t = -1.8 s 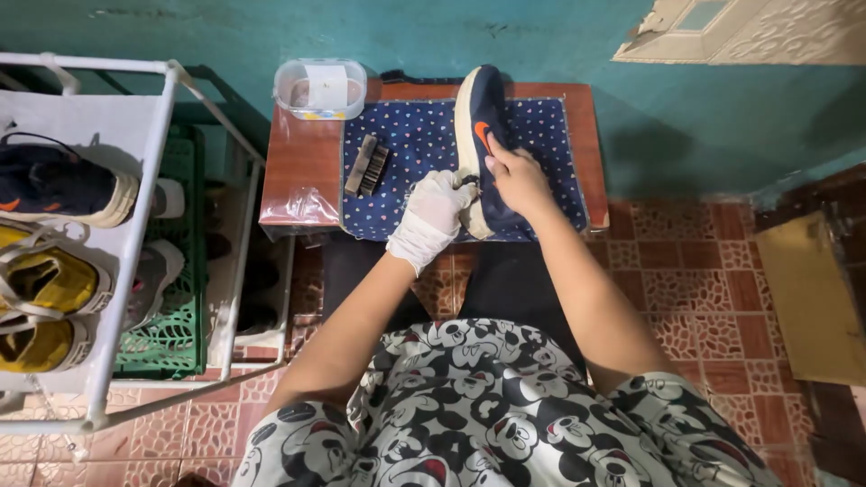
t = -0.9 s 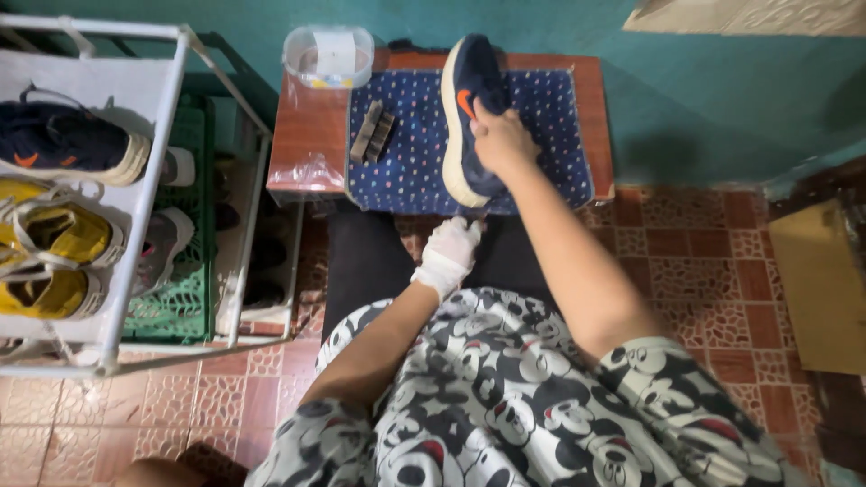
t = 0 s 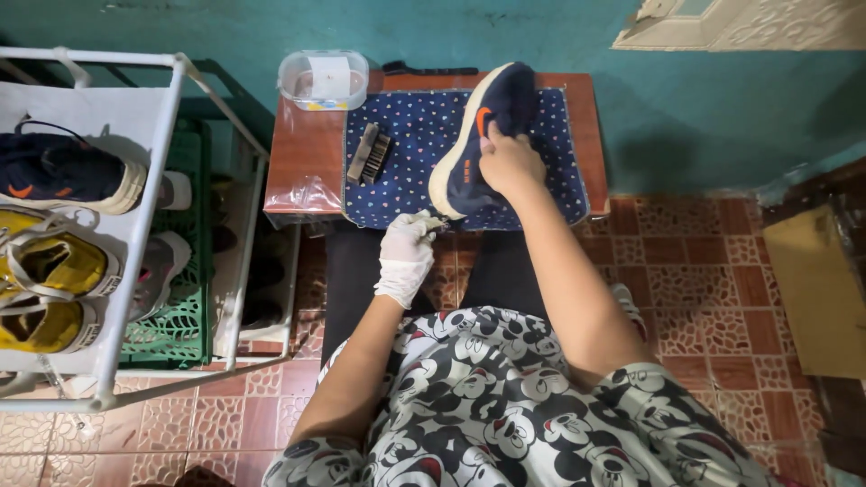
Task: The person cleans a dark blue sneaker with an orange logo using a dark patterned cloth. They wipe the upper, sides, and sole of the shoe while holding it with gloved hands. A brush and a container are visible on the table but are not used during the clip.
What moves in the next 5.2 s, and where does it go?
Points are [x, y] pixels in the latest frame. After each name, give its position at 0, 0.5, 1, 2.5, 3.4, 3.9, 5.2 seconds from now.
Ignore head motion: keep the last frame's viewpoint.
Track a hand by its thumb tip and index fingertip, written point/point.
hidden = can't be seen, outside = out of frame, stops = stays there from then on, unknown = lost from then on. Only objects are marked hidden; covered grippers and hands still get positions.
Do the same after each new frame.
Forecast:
dark blue sneaker with orange logo: [484, 139] [467, 138] [458, 141] [463, 157] [462, 156] [462, 155] [480, 150]
small yellowish sponge: [436, 222] [431, 111] [433, 143] [450, 179] [435, 137] [450, 167] hidden
left hand: [436, 235]/[442, 224] [428, 118]/[438, 107] [434, 150]/[440, 149] [442, 185]/[458, 181] [424, 152]/[447, 140] [450, 181]/[465, 170] [493, 140]/[507, 98]
right hand: [485, 139]/[492, 125] [465, 143]/[462, 128] [462, 170]/[477, 131] [491, 149]/[491, 140] [492, 144]/[494, 141] [492, 144]/[492, 139] [623, 109]/[629, 108]

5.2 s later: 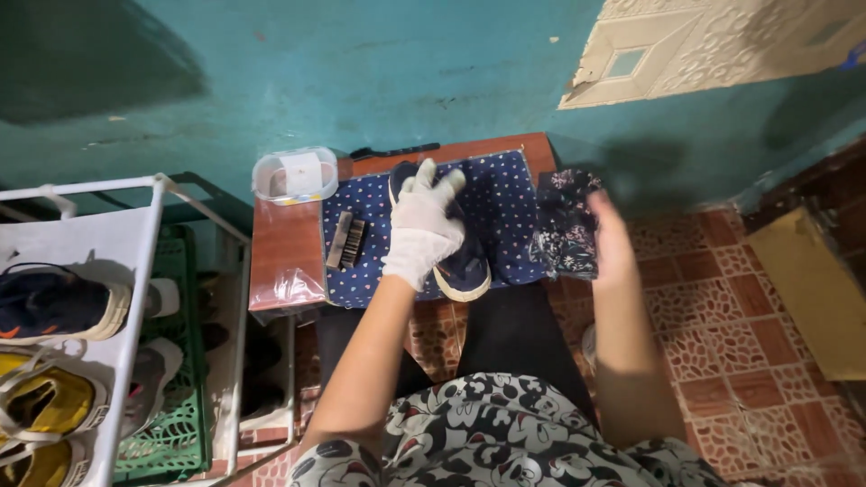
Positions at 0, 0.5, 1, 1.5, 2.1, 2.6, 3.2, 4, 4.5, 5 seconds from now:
dark blue sneaker with orange logo: [444, 233] [438, 227] [425, 232] [424, 229] [422, 232] [423, 225] [424, 228] [413, 235] [414, 232] [432, 235]
dark floral cloth: [566, 223] [531, 210] [452, 226] [445, 215] [421, 163] [418, 169] [469, 268] [450, 225] [468, 279] [451, 212]
left hand: [454, 222]/[461, 182] [442, 230]/[458, 218] [431, 237]/[442, 227] [425, 244]/[436, 229] [419, 250]/[428, 235] [417, 246]/[430, 229] [423, 245]/[432, 234] [422, 245]/[421, 241] [430, 244]/[423, 235] [434, 237]/[404, 182]
right hand: [568, 182]/[577, 173] [527, 180]/[525, 159] [451, 227]/[433, 224] [435, 223]/[423, 217] [391, 148]/[381, 147] [422, 164]/[409, 160] [467, 259]/[453, 252] [446, 228]/[439, 214] [464, 294]/[450, 288] [441, 195]/[433, 180]

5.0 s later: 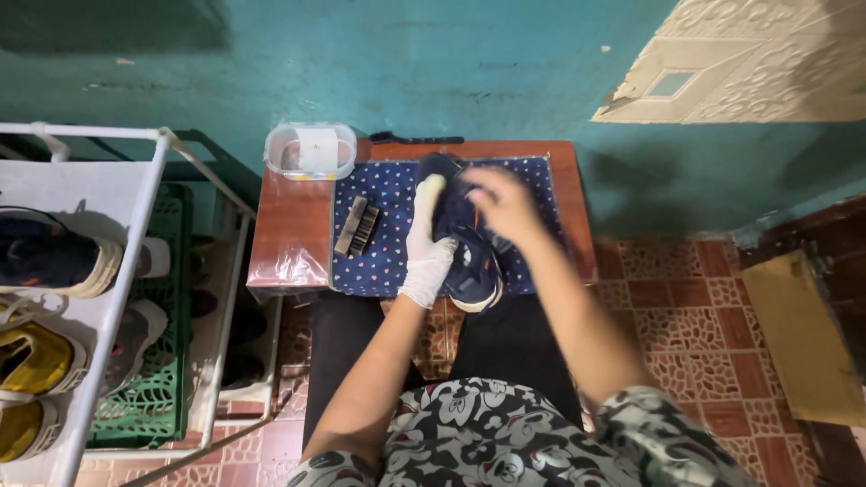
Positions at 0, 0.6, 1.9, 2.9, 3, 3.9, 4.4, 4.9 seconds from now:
dark blue sneaker with orange logo: [457, 233] [466, 228] [470, 224] [473, 224] [475, 225] [471, 218] [471, 221] [481, 222]
dark floral cloth: [479, 211] [515, 219] [517, 182] [548, 286] [562, 254] [496, 268] [497, 278] [511, 296]
left hand: [459, 235]/[437, 173] [453, 229]/[409, 178] [453, 225]/[409, 178] [463, 224]/[415, 180] [477, 232]/[434, 183] [486, 284]/[473, 273] [484, 310]/[470, 279] [497, 309]/[482, 279]
right hand: [471, 192]/[465, 175] [513, 190]/[502, 174] [506, 156]/[494, 144] [530, 273]/[513, 259] [556, 237]/[543, 216] [501, 255]/[490, 246] [499, 271]/[487, 261] [507, 288]/[500, 271]

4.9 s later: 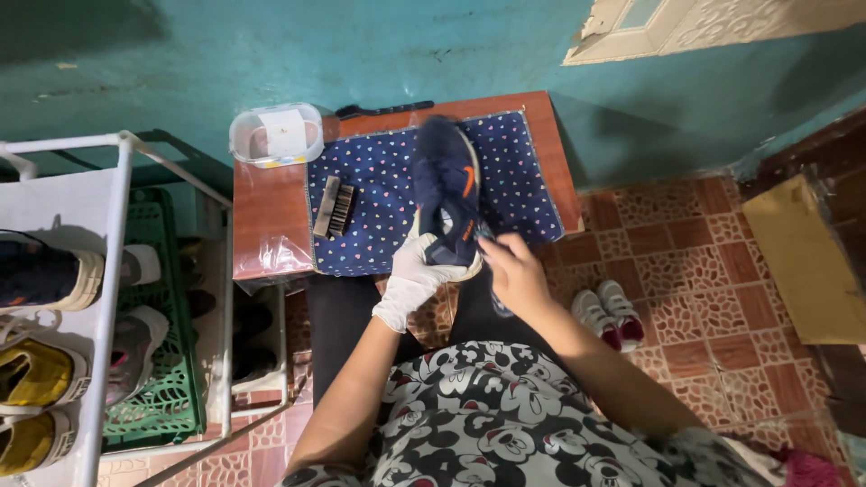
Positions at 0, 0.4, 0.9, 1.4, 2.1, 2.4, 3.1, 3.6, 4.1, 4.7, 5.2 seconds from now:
dark blue sneaker with orange logo: [448, 192] [444, 176] [435, 171] [441, 171] [431, 178] [436, 170] [447, 171] [446, 177] [433, 178] [435, 173] [425, 166]
dark floral cloth: [491, 264] [509, 243] [483, 274] [482, 259] [469, 241] [459, 237] [462, 260] [516, 245] [458, 208] [473, 99] [433, 118]
left hand: [474, 280]/[456, 251] [466, 242]/[445, 224] [464, 243]/[443, 225] [454, 253]/[447, 226] [451, 204]/[431, 172] [429, 230]/[444, 225] [438, 207]/[432, 189] [447, 235]/[451, 222] [475, 244]/[459, 245] [472, 245]/[454, 249] [454, 232]/[444, 230]
right hand: [487, 257]/[476, 240] [505, 225]/[493, 208] [471, 276]/[457, 265] [472, 250]/[469, 228] [461, 247]/[450, 243] [443, 255]/[427, 255] [452, 273]/[439, 266] [519, 236]/[502, 229] [462, 195]/[453, 183] [478, 84]/[478, 68] [415, 102]/[422, 92]

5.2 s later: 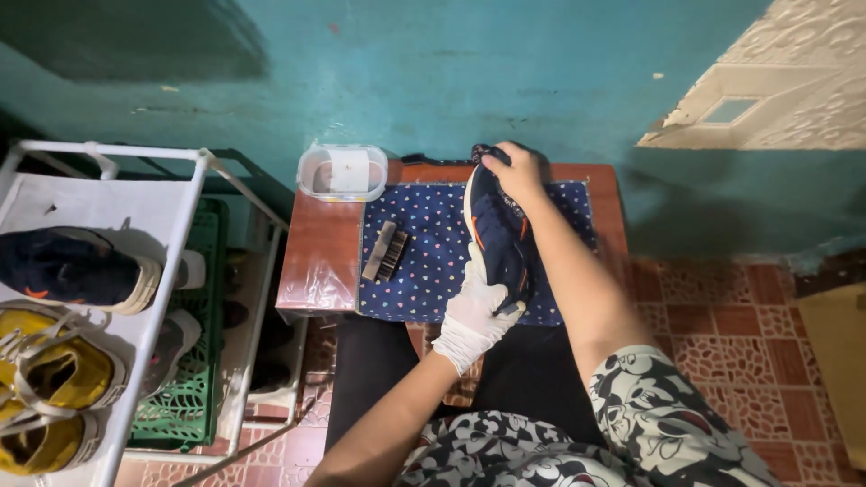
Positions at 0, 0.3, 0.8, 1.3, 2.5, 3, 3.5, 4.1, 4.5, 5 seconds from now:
dark blue sneaker with orange logo: [497, 233] [499, 230] [490, 253] [502, 248] [507, 271] [502, 262] [499, 263] [486, 242] [504, 258] [503, 262]
dark floral cloth: [498, 173] [521, 155] [494, 194] [541, 164] [521, 191] [505, 190] [506, 201] [533, 140] [548, 151] [555, 187]
left hand: [516, 306]/[505, 301] [521, 309]/[502, 311] [502, 333]/[498, 313] [521, 338]/[499, 328] [509, 353]/[492, 322] [507, 340]/[494, 339] [511, 334]/[495, 331] [482, 330]/[466, 265] [516, 372]/[516, 319] [515, 277]/[483, 207]
right hand: [483, 156]/[492, 146] [534, 133]/[535, 137] [467, 179]/[474, 175] [563, 129]/[564, 137] [498, 186]/[502, 168] [493, 166]/[505, 162] [486, 185]/[489, 180] [553, 113]/[549, 114] [555, 144]/[564, 146] [588, 190]/[597, 190]

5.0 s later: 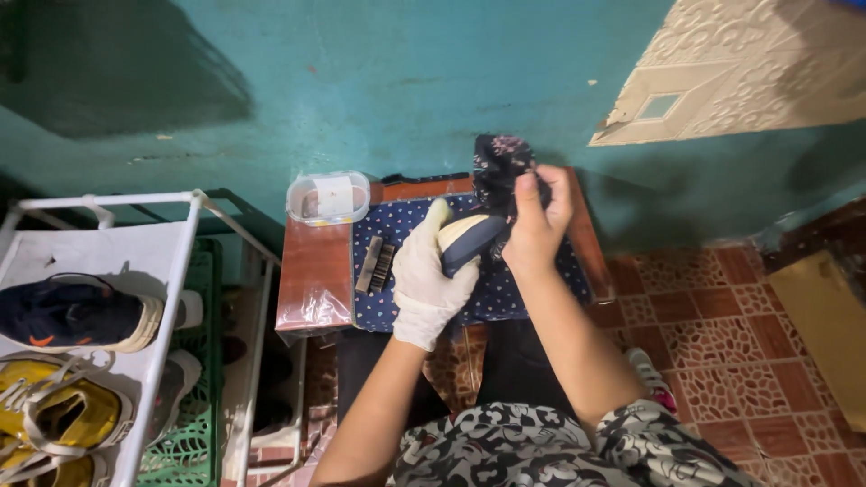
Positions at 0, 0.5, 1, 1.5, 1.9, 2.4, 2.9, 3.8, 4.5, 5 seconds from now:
dark blue sneaker with orange logo: [467, 243] [468, 262] [491, 260] [469, 278] [440, 283] [456, 270] [457, 290] [443, 294] [405, 305] [430, 302]
dark floral cloth: [501, 176] [479, 218] [571, 214] [530, 249] [443, 257] [535, 221] [484, 253] [438, 252] [391, 255] [467, 207]
left hand: [479, 257]/[443, 199] [486, 256]/[465, 234] [479, 261]/[458, 239] [463, 281]/[437, 251] [463, 294]/[434, 257] [460, 262]/[442, 246] [485, 272]/[477, 266] [488, 320]/[444, 266] [415, 306]/[393, 283] [405, 301]/[390, 278]
right hand: [527, 174]/[535, 174] [445, 232]/[463, 218] [624, 171]/[602, 171] [575, 200]/[538, 206] [425, 292]/[431, 277] [570, 158]/[570, 171] [516, 208]/[509, 211] [457, 255]/[455, 247] [410, 274]/[401, 265] [476, 214]/[458, 208]

